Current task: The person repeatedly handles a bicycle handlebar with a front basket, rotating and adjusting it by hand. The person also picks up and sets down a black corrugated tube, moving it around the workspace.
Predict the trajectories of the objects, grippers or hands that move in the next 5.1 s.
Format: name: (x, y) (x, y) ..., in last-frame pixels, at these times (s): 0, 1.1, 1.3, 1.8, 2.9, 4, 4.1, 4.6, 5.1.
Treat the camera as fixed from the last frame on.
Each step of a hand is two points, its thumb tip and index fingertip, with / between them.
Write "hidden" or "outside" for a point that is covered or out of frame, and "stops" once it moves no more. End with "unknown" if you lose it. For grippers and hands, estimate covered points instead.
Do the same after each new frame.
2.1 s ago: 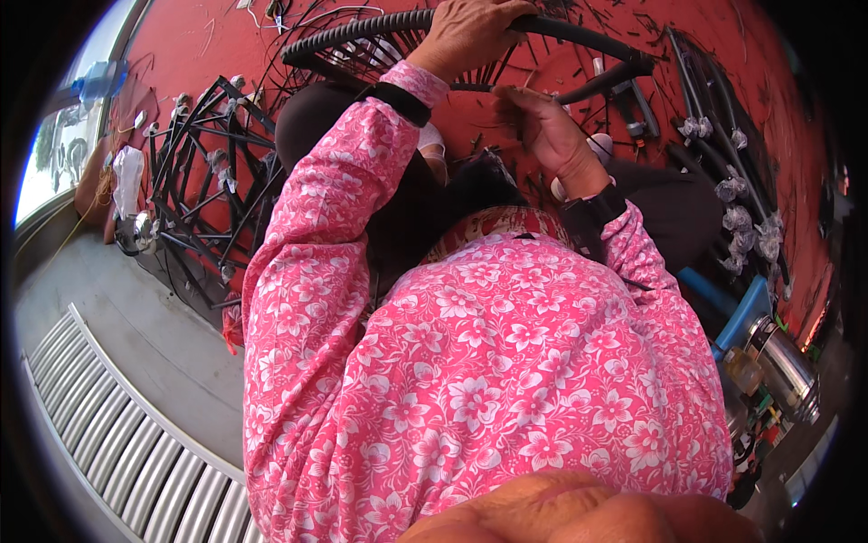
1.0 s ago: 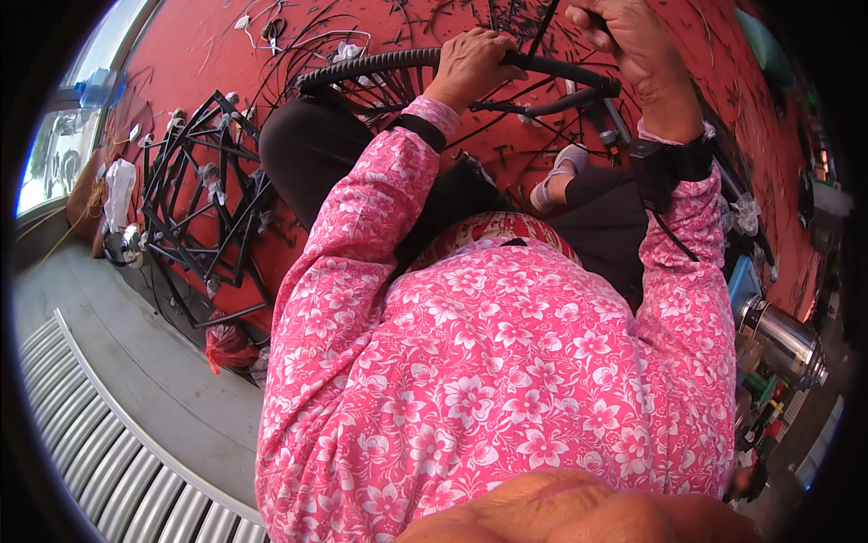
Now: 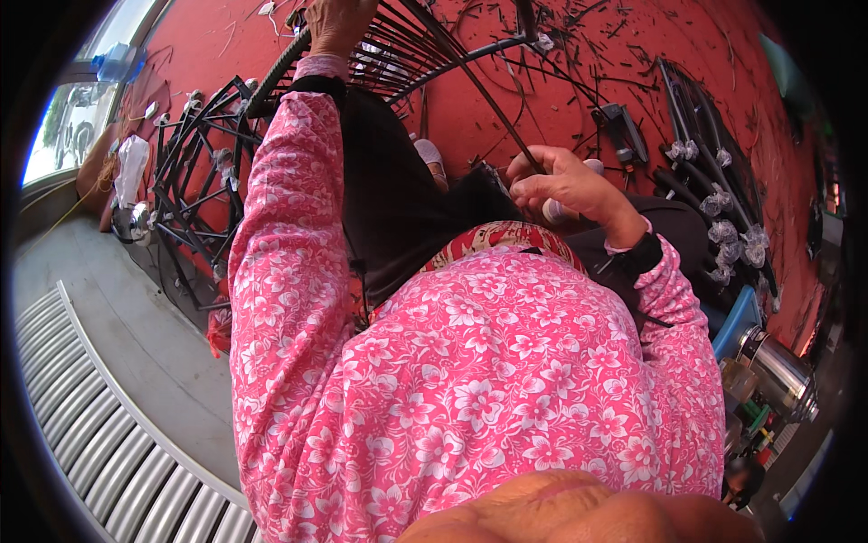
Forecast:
black metal frame with woven wicker strands: (391, 48) (413, 55) (404, 61) (379, 67) (395, 44) (460, 100) (458, 102) (442, 107) (456, 111)
long black wicker strip: (495, 109) (572, 148) (569, 163) (572, 144) hidden hidden hidden hidden hidden
left hand: outside (345, 35)/(330, 25) (313, 46)/(303, 35) (291, 43)/(281, 43) (405, 38)/(378, 24) (545, 127)/(550, 95) (541, 130)/(552, 102) (522, 131)/(519, 88) (542, 145)/(533, 113)
right hand: (517, 189)/(513, 175) (623, 192)/(622, 183) (615, 196)/(602, 196) (645, 123)/(643, 117) (502, 50)/(492, 58) (577, 92)/(576, 103) (577, 99)/(575, 109) (572, 107)/(571, 117) (572, 109)/(573, 119)

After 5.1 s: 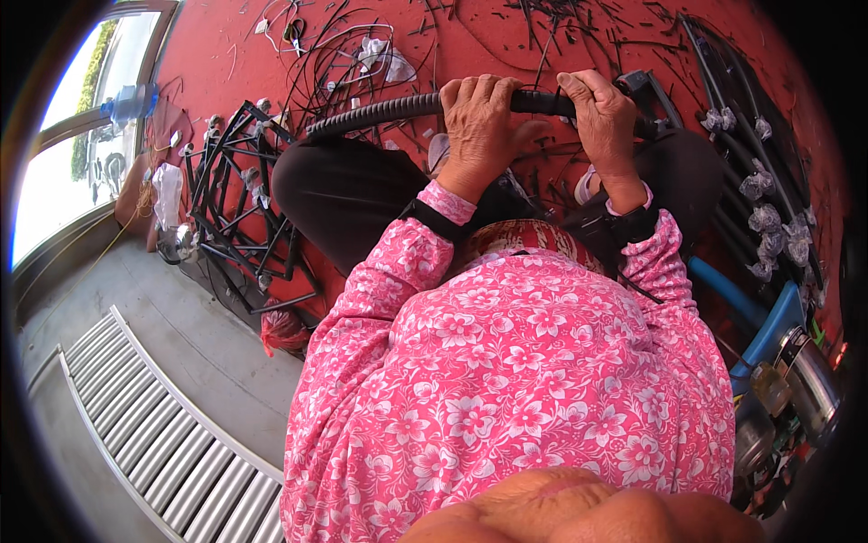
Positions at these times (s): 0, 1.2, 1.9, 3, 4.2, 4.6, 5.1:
black metal frame with woven wicker strands: (429, 105) (445, 95) (446, 74) (442, 71) (451, 68) (443, 67) (433, 62)
long black wicker strip: hidden (541, 67) hidden hidden hidden hidden (587, 69)
left hand: (537, 120)/(517, 86) (541, 110)/(547, 81) (549, 86)/(545, 61) (551, 82)/(542, 55) (563, 81)/(552, 56) (561, 81)/(543, 58) (553, 74)/(551, 46)
right hand: (560, 74)/(566, 85) (546, 59)/(550, 51) (752, 120)/(740, 92) (544, 95)/(549, 89) (578, 57)/(580, 50) (554, 89)/(567, 69) (576, 77)/(583, 67)

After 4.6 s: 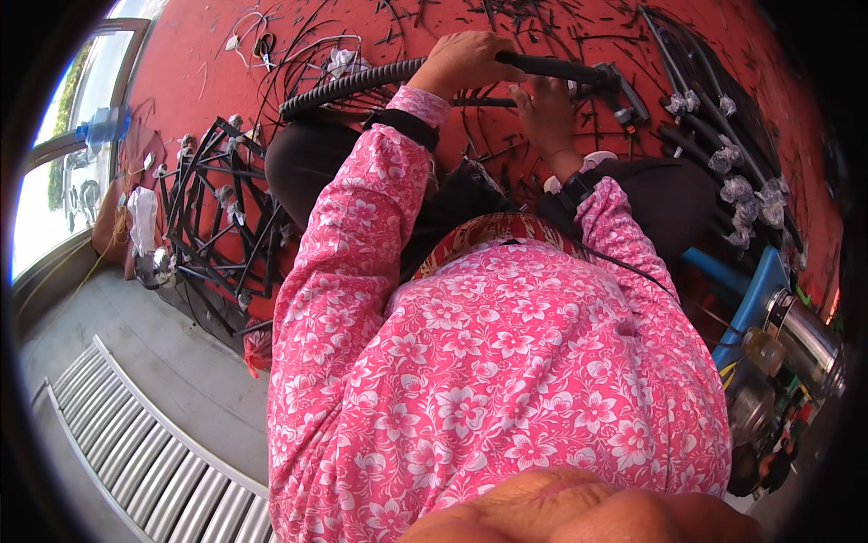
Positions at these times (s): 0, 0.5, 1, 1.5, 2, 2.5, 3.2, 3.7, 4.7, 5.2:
black metal frame with woven wicker strands: (410, 72) (400, 67) (413, 68) (425, 67) (425, 69) (429, 68) (425, 65) (367, 53) (290, 93) (278, 114)
long black wicker strip: hidden (548, 62) (519, 36) (521, 39) (518, 40) (518, 36) (519, 24) (518, 34) (516, 52) (774, 115)
left hand: (523, 77)/(504, 57) (515, 71)/(511, 46) (514, 73)/(506, 38) (516, 76)/(524, 48) (523, 73)/(514, 45) (522, 74)/(518, 51) (524, 66)/(518, 50) (344, 9)/outside (210, 82)/(198, 81) (187, 108)/(185, 115)
right hand: (516, 87)/(527, 66) (538, 70)/(544, 61) (521, 31)/(529, 40) (517, 41)/(530, 43) (518, 33)/(534, 49) (515, 35)/(530, 46) (532, 12)/(534, 13) (630, 83)/(630, 77) (536, 88)/(527, 91) unknown

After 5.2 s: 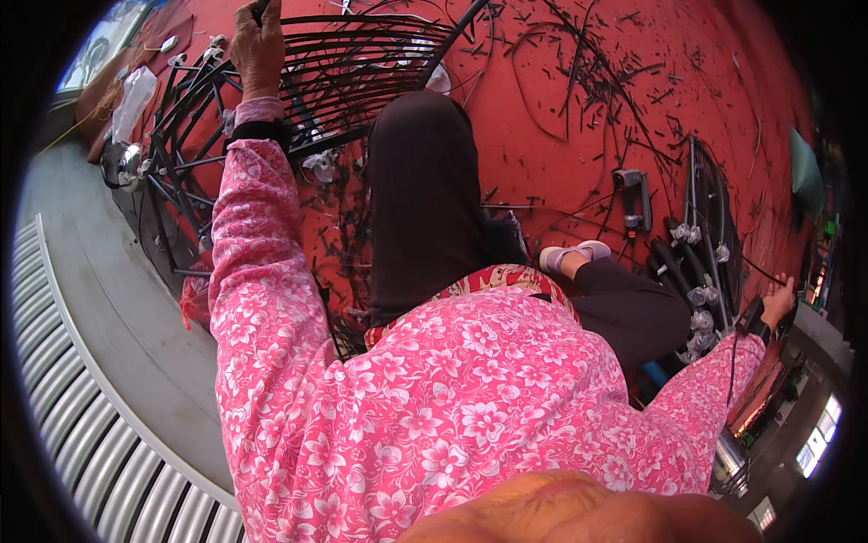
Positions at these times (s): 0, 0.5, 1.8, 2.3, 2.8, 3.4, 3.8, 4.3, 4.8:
black metal frame with woven wicker strands: (353, 68) (374, 51) (429, 23) (384, 25) (394, 36) (435, 46) (382, 36) (357, 45) (388, 39)
long black wicker strip: (753, 265) hidden hidden hidden hidden (474, 40) (553, 190) (648, 130) (508, 187)
left hand: (274, 2)/(261, 10) (315, 10)/(290, 12) outside outside outside outside outside outside outside
right hand: (790, 275)/(783, 274) (511, 28)/(519, 31) unknown

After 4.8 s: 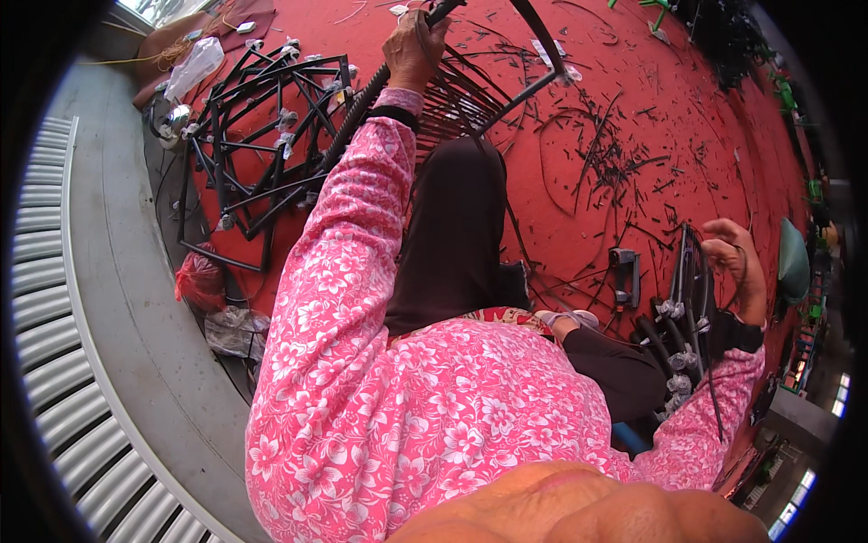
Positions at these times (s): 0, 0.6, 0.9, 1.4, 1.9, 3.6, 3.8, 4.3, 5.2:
black metal frame with woven wicker strands: (454, 95) (506, 121) (525, 136) (531, 139) (532, 133) (524, 120) (530, 124) (538, 130) (540, 152)
long black wicker strip: (522, 244) (698, 166) (746, 145) (576, 132) (592, 137) (576, 174) (560, 165) (566, 173) (717, 207)
left hand: (447, 20)/(425, 18) (554, 84)/(541, 59) (577, 105)/(567, 77) (585, 123)/(575, 95) (565, 110)/(562, 82) (564, 65)/(552, 45) (581, 80)/(571, 58) (591, 88)/(584, 67) (609, 201)/(614, 182)
right hand: (714, 250)/(711, 236) (813, 302)/(812, 301) (744, 295)/(745, 288) (569, 136)/(578, 114) (570, 164)/(574, 152) (570, 209)/(567, 208) (557, 202)/(551, 200) (553, 206)/(547, 209) (792, 233)/(773, 213)

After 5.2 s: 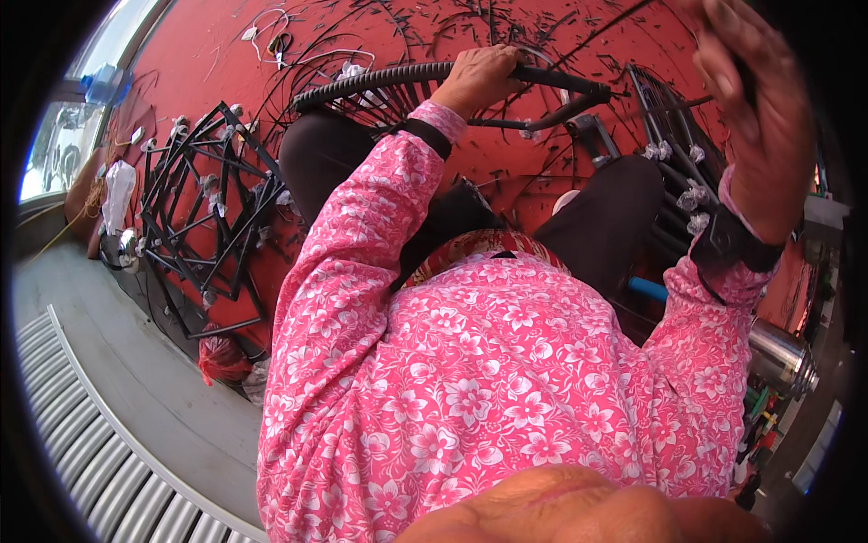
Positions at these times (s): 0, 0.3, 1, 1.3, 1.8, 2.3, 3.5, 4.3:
black metal frame with woven wicker strands: (427, 79) (449, 91) (450, 97) (448, 97) (446, 102) (434, 99) (448, 95) (446, 93)
long black wicker strip: (604, 30) (617, 66) (595, 77) (570, 69) (534, 84) (541, 84) (556, 94) (532, 138)
left hand: (522, 86)/(517, 65) (531, 110)/(535, 92) (538, 121)/(529, 99) (535, 120)/(527, 101) (529, 122)/(521, 102) (515, 128)/(500, 93) (534, 124)/(530, 102) (531, 118)/(528, 100)
right hand: (720, 17)/(680, 4) (774, 52)/(750, 45) (790, 134)/(779, 132) (754, 100)/(745, 102) (530, 99)/(539, 109) (530, 86)/(537, 101) (570, 88)/(561, 87) (528, 142)/(525, 139)

